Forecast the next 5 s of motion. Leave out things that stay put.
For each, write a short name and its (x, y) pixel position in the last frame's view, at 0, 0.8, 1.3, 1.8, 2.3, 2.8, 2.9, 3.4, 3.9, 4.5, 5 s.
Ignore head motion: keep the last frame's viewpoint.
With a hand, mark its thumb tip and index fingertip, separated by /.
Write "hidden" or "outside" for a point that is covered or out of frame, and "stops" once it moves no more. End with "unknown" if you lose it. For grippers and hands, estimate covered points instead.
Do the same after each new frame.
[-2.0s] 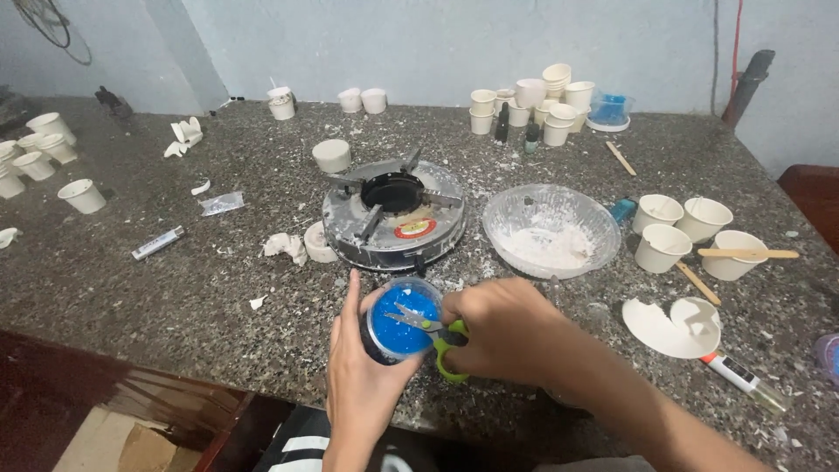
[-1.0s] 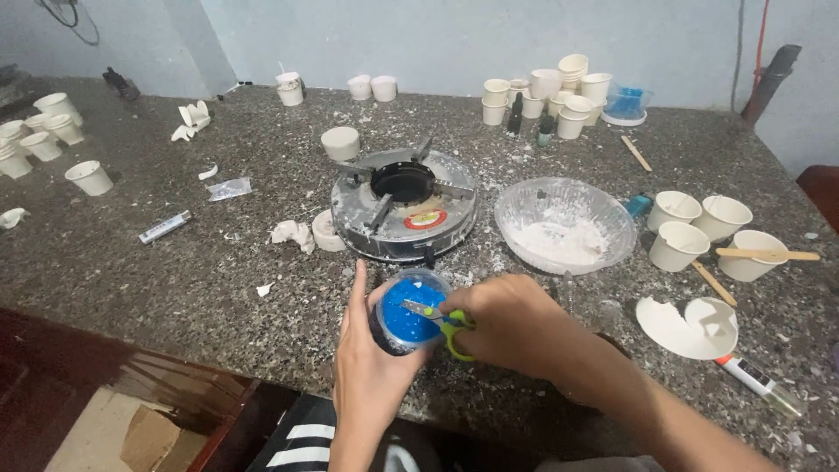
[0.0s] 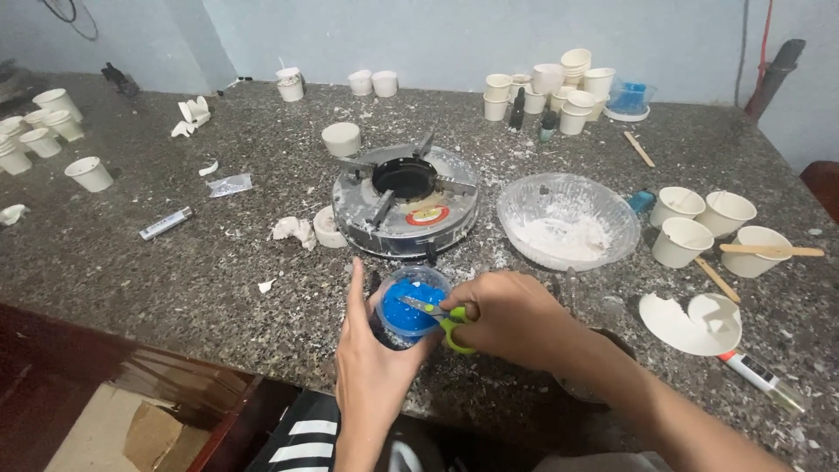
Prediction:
green-handled scissors: (438, 312) (449, 312) (445, 313) (439, 310) (440, 307) (435, 310) (436, 312) (447, 307) (456, 292) (427, 311) (428, 309)
chunk of blue gel: hidden hidden hidden hidden hidden hidden hidden (397, 281) (407, 259) (387, 269) (393, 258)
left hand: (439, 328)/(348, 259) (440, 329)/(348, 259) (434, 331)/(351, 259) (434, 329)/(355, 256) (433, 326)/(345, 259) (433, 323)/(341, 259) (434, 324)/(342, 258) (434, 322)/(343, 257) (351, 305)/(348, 280) (394, 318)/(433, 358) (417, 304)/(404, 356)
right hand: (463, 333)/(444, 329) (468, 345)/(464, 326) (463, 347)/(470, 328) (459, 334)/(466, 320) (463, 319)/(439, 305) (452, 318)/(437, 320) (459, 328)/(441, 316) (462, 328)/(440, 304) (478, 318)/(456, 289) (446, 342)/(439, 319) (441, 337)/(438, 313)

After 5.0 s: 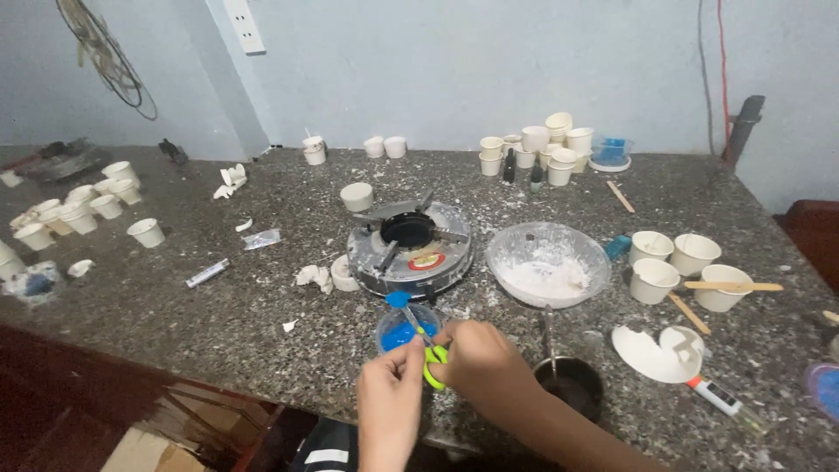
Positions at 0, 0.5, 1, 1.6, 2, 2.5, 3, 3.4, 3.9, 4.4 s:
green-handled scissors: (427, 342) (443, 326) (440, 329) (414, 321) (387, 301) (384, 300) (380, 300) (370, 303) (339, 309) (342, 314)
chunk of blue gel: (397, 299) (423, 280) (428, 279) (415, 269) (401, 250) (397, 249) (433, 271) (414, 265) (376, 267) (376, 278)
white lighter with orange tip: (725, 403) (725, 403) (725, 403) (725, 403) (725, 403) (715, 398) (793, 388) (710, 417) (701, 424) (701, 424)
teal lighter: (617, 245) (617, 245) (617, 245) (617, 245) (617, 245) (617, 245) (617, 245) (617, 245) (617, 245) (587, 222)
left hand: (418, 338)/(407, 384) (446, 326)/(460, 333) (439, 333)/(452, 334) (413, 323)/(419, 316) (397, 311)/(393, 297) (390, 313)/(385, 291) (383, 309)/(376, 279) (365, 308)/(367, 287) (335, 310)/(337, 298) (337, 318)/(335, 310)
right hand: (438, 366)/(437, 347) (452, 346)/(463, 359) (445, 356)/(454, 362) (512, 303)/(508, 285) (648, 302)/(645, 282) (710, 411)/(722, 407) (764, 413)/(788, 421) (696, 426)/(705, 427) (646, 243)/(642, 245) (593, 229)/(616, 218)

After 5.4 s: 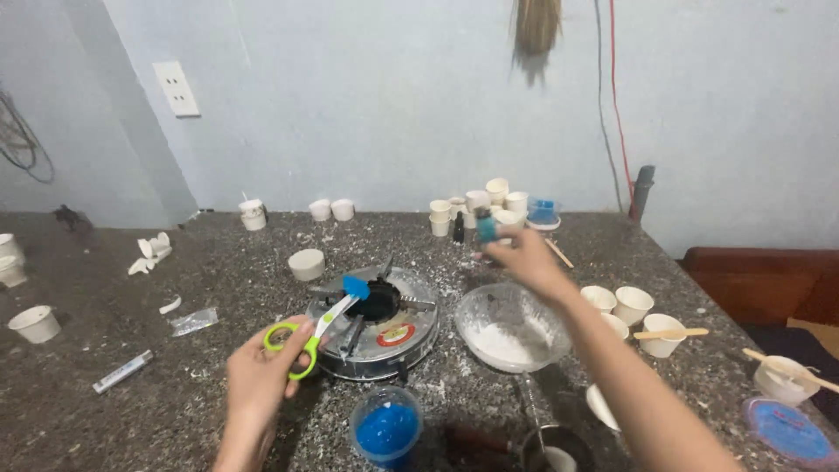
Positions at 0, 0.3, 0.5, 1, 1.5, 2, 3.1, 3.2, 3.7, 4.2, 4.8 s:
green-handled scissors: (315, 330) (341, 299) (346, 287) (353, 305) (359, 298) (366, 299) (317, 314) (314, 314) (314, 306) (331, 292) (348, 298)
chunk of blue gel: (355, 287) (388, 259) (390, 247) (395, 265) (397, 262) (407, 263) (356, 278) (352, 279) (355, 270) (371, 256) (387, 262)
white lighter with orange tip: (677, 452) (677, 452) (677, 452) (677, 452) (677, 452) (677, 452) (679, 446) (672, 428) (450, 247) (409, 275) (404, 294)
teal lighter: (486, 227) (454, 270) (453, 272) (442, 306) (440, 296) (431, 305) (706, 416) stops
left hand: (309, 327)/(309, 319) (352, 291)/(339, 286) (349, 281)/(337, 277) (358, 295)/(345, 289) (361, 293)/(351, 284) (369, 295)/(357, 286) (312, 311)/(309, 302) (308, 311)/(306, 303) (322, 301)/(306, 291) (334, 286)/(321, 278) (354, 291)/(340, 283)
right hand: (479, 250)/(471, 251) (441, 274)/(435, 256) (442, 276)/(431, 265) (428, 265)/(431, 304) (438, 270)/(438, 303) (422, 282)/(426, 314) (684, 467)/(686, 455) (672, 455)/(670, 439) (440, 253)/(432, 251) (405, 253)/(390, 281) (403, 268)/(410, 307)

